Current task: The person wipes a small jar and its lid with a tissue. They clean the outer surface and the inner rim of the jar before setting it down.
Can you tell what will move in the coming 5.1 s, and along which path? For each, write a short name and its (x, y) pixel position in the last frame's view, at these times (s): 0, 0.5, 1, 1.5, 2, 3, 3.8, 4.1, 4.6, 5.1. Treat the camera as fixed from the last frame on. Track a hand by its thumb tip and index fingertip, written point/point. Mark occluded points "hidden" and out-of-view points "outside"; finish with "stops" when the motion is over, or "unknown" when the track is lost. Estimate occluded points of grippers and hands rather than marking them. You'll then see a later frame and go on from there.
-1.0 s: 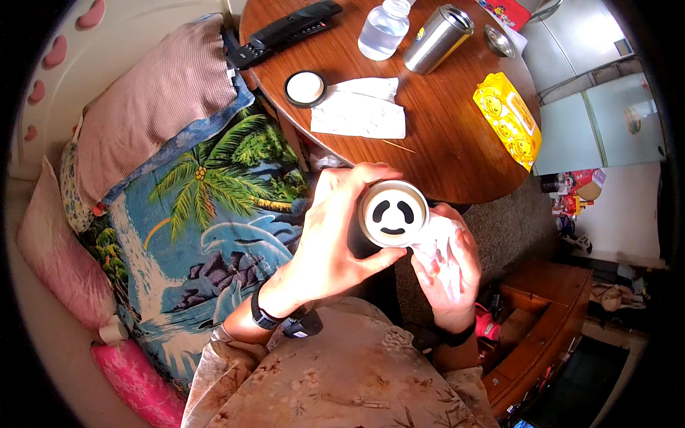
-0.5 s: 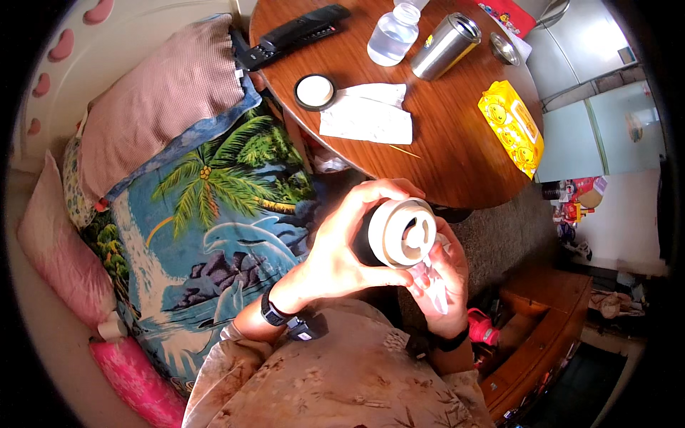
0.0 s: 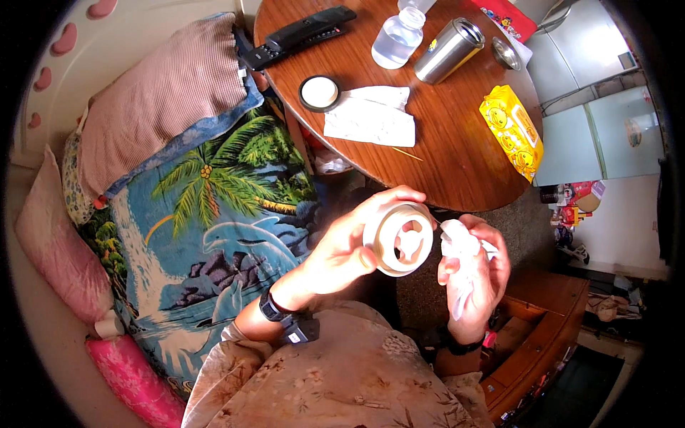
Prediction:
white round lid with three slots: (400, 239) (394, 236) (395, 221) (368, 197) (366, 185) (363, 183) (377, 181) (385, 186) (394, 187) (413, 192)
crumpled white tissue: (462, 257) (433, 253) (405, 271) (464, 201) (456, 162) (459, 153) stops
left hand: (380, 269)/(411, 188) (352, 194)/(425, 203) (365, 203)/(406, 188) (337, 179)/(381, 163) (330, 168)/(389, 152) (316, 169)/(390, 145) (333, 165)/(401, 148) (340, 169)/(400, 165) (338, 166)/(399, 161) (411, 230)/(386, 150)
right hand: (479, 246)/(472, 225) (422, 262)/(425, 252) (401, 252)/(399, 239) (468, 183)/(467, 170) (429, 201)/(452, 143) (432, 196)/(438, 151) (420, 211)/(430, 166) (393, 229)/(424, 159) (378, 218)/(417, 144) (429, 224)/(420, 146)

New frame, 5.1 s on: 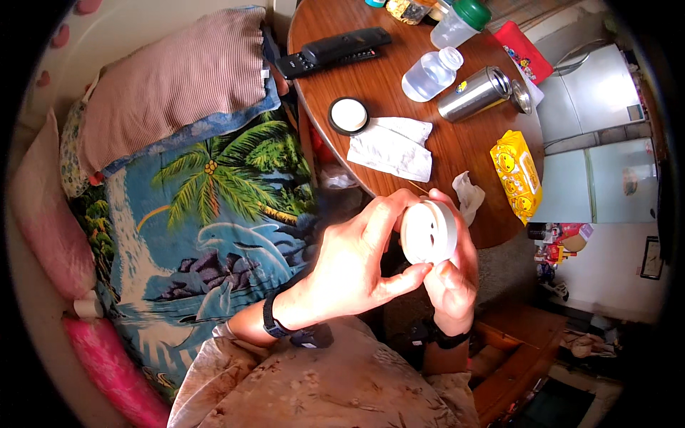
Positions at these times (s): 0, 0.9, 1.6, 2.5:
white round lid with three slots: (429, 232) (430, 250) (434, 245) (431, 208)
black round cap with white center: (348, 116) (348, 116) (348, 116) (359, 138)
left hand: (420, 264)/(412, 190) (432, 281)/(420, 207) (415, 279)/(411, 208) (353, 163)/(355, 108)
right hand: (443, 265)/(438, 188) (452, 276)/(425, 209) (480, 256)/(417, 203) (434, 235)/(449, 178)

